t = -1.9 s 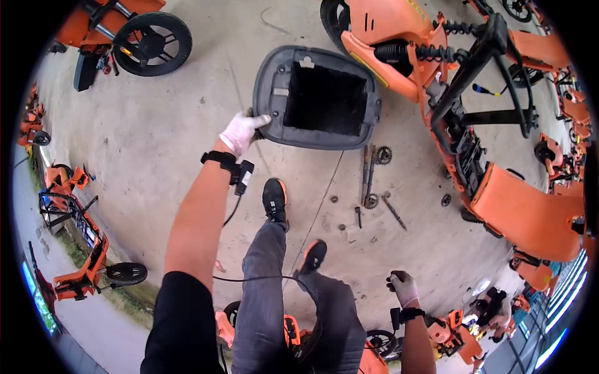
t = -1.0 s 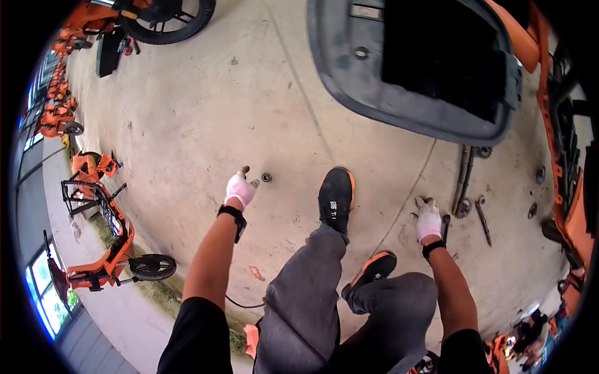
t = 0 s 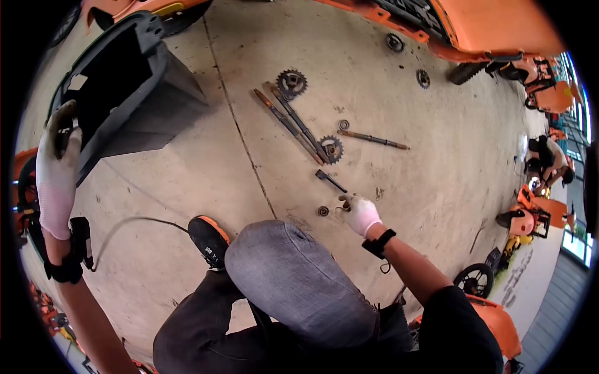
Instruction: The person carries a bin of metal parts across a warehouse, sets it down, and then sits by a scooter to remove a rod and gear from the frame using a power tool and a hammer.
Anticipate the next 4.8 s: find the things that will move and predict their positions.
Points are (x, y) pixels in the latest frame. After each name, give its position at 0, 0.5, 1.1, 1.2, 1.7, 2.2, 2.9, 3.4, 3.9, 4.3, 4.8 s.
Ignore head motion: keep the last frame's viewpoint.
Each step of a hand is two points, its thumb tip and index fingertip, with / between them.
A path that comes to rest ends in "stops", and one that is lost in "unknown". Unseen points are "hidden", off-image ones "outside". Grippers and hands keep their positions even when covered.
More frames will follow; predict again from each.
small round metal bearing: (323, 211) (325, 166) hidden hidden hidden hidden hidden hidden hidden hidden hidden
short black crank arm: (329, 180) (329, 180) (329, 180) (327, 179) (246, 104) hidden hidden hidden hidden hidden hidden
toothed metal sprocket: (329, 149) (329, 149) (329, 149) (329, 149) (329, 149) (329, 149) (329, 149) (329, 147) (345, 133) (91, 58) hidden
left hand: (73, 132)/(70, 110) (119, 129)/(112, 122) (132, 138)/(114, 121) (133, 138)/(114, 122) (137, 143)/(115, 127) (141, 139)/(116, 125) (135, 137)/(117, 120) (131, 132)/(111, 119) (133, 133)/(112, 121) (134, 134)/(111, 121) (137, 138)/(110, 124)
right hand: (338, 205)/(341, 193) (318, 165)/(320, 152) (327, 183)/(335, 174) (333, 189)/(337, 179) (264, 118)/(266, 113) (256, 136)/(261, 126) (143, 61)/(146, 60) (328, 149)/(334, 131) (335, 131)/(349, 129) outside (289, 77)/(290, 66)

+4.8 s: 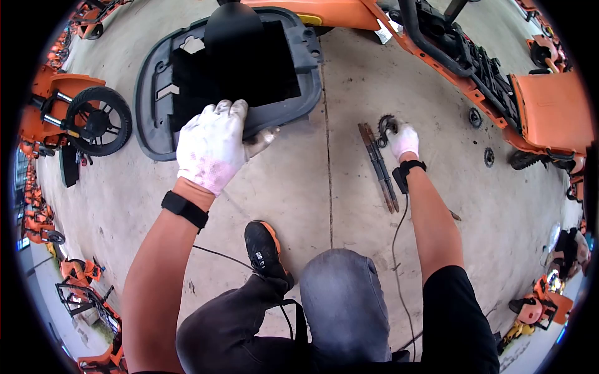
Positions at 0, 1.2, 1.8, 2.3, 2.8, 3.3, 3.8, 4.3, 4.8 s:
small metal bearing ring: hidden hidden (421, 180) (324, 28) hidden hidden hidden hidden hidden
single rusty metal rod: (454, 215) (454, 215) (454, 215) (454, 215) (454, 215) (451, 211) (419, 177) (392, 171) (392, 171)
left hand: (265, 131)/(239, 103) (263, 131)/(239, 103) (263, 124)/(243, 100) (262, 127)/(239, 103) (265, 120)/(245, 99) (301, 118)/(276, 97) (312, 108)/(291, 92) (294, 107)/(281, 91) (249, 123)/(230, 110)
right hand: (390, 127)/(393, 116) (350, 68)/(359, 33) (414, 180)/(423, 175) (353, 52)/(362, 27) (424, 269)/(424, 268) (456, 220)/(458, 212) (425, 205)/(427, 201) (485, 183)/(485, 182) (487, 150)/(491, 150)

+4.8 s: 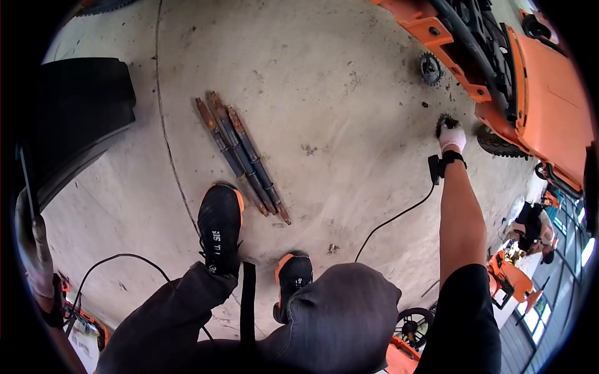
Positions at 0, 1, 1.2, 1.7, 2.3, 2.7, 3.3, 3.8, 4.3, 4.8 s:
single rusty metal rod: (258, 165) (258, 165) (258, 165) (258, 165) (258, 165) (258, 165) (249, 150) (256, 138) (252, 146) (231, 153)
pair of rusty metal rods: (236, 155) (236, 155) (236, 155) (236, 155) (236, 155) (236, 155) (236, 155) (238, 148) (232, 152) (222, 162)
toothed metal sprocket: (446, 124) (427, 90) (393, 109) hidden hidden hidden hidden hidden hidden hidden
toothed metal sprocket: (430, 68) (427, 81) (391, 100) hidden hidden hidden hidden hidden hidden hidden
left hand: (38, 213)/(32, 192) (40, 210)/(28, 189) (42, 211)/(28, 191) (40, 219)/(31, 207) (42, 212)/(31, 199) (42, 209)/(29, 207) (40, 206)/(28, 202) (40, 206)/(27, 198) (42, 208)/(30, 204) (38, 222)/(31, 208)
right hand: (444, 116)/(451, 116) (414, 88)/(424, 86) (384, 110)/(391, 102) unknown

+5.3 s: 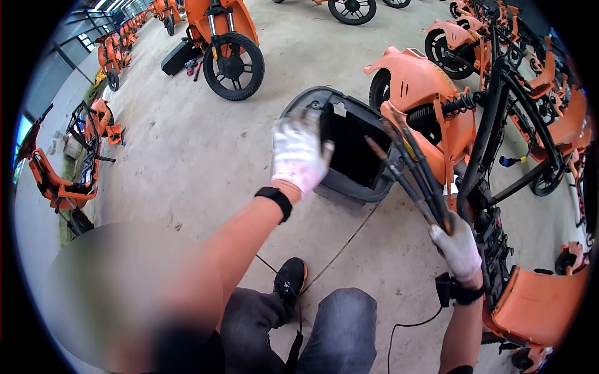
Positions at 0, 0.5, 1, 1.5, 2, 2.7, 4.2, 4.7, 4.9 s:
single rusty metal rod: (419, 159) (363, 158) (361, 160) (364, 163) (365, 161) (380, 148) hidden hidden hidden
pair of rusty metal rods: (407, 176) (356, 156) (355, 164) (357, 165) (358, 165) (366, 155) hidden hidden hidden
left hand: (326, 143)/(306, 118) (284, 134)/(269, 139) (283, 133)/(271, 140) (282, 134)/(273, 140) (282, 134)/(275, 142) (282, 134)/(275, 139) (162, 228)/(165, 237) (144, 341)/(152, 347) (124, 257)/(130, 265)
right hand: (432, 227)/(436, 226) (378, 162)/(391, 157) (374, 161)/(380, 152) (376, 160)/(380, 154) (375, 158)/(380, 152) (413, 115)/(417, 115) (350, 192)/(346, 172) (318, 208)/(333, 204) (306, 208)/(321, 211)

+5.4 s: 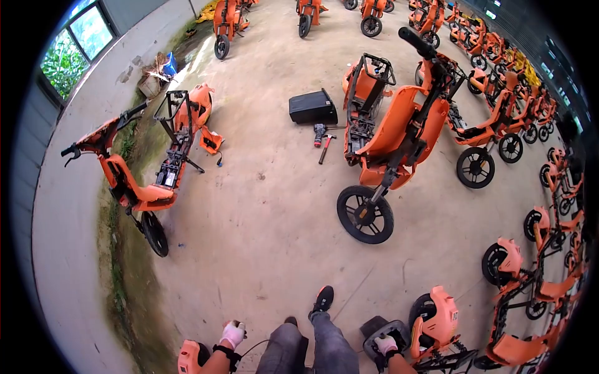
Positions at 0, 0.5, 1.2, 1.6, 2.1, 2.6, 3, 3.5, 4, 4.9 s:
dark gray plastic bin: (387, 338) (387, 338) (385, 343) (377, 344) (368, 323) (420, 284) (478, 248) (489, 205) (461, 127) (480, 117)
left hand: (243, 320)/(244, 323) (246, 270)/(245, 274) (237, 227)/(228, 229) (252, 231)/(244, 233) (283, 240)/(276, 241) (311, 251)/(303, 255) (390, 219)/(383, 225) (423, 184)/(419, 191) (440, 162)/(438, 167) (440, 104)/(441, 107)
right hand: (376, 337)/(377, 338) (380, 331)/(378, 332) (374, 337)/(381, 348) (375, 333)/(386, 337) (392, 336)/(391, 337) (451, 289)/(447, 293) (502, 244)/(501, 246) (508, 188)/(507, 193) (484, 110)/(484, 113) (490, 98)/(491, 100)

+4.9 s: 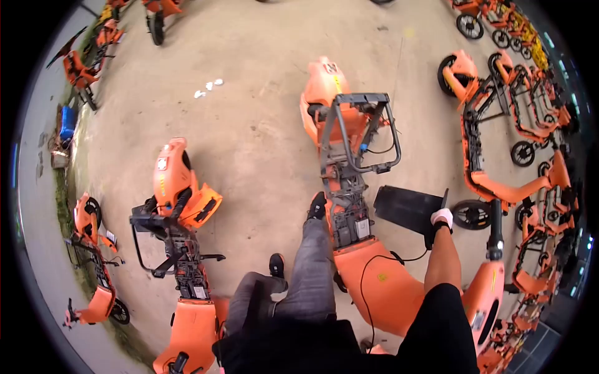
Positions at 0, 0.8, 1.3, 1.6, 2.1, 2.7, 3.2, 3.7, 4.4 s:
left hand: (217, 339)/(219, 341) (197, 317)/(201, 323) (229, 346)/(234, 348) (223, 311)/(231, 315) (219, 279)/(226, 277) (218, 136)/(222, 132) (185, 91)/(187, 88) (128, 114)/(129, 111) (135, 221)/(139, 216)
right hand: (437, 213)/(439, 213) (403, 214)/(411, 212) (357, 210)/(362, 210) (304, 165)/(310, 165) (196, 88)/(197, 89) (110, 107)/(112, 104) (98, 175)/(100, 173) (92, 229)/(93, 228) (159, 264)/(161, 264)

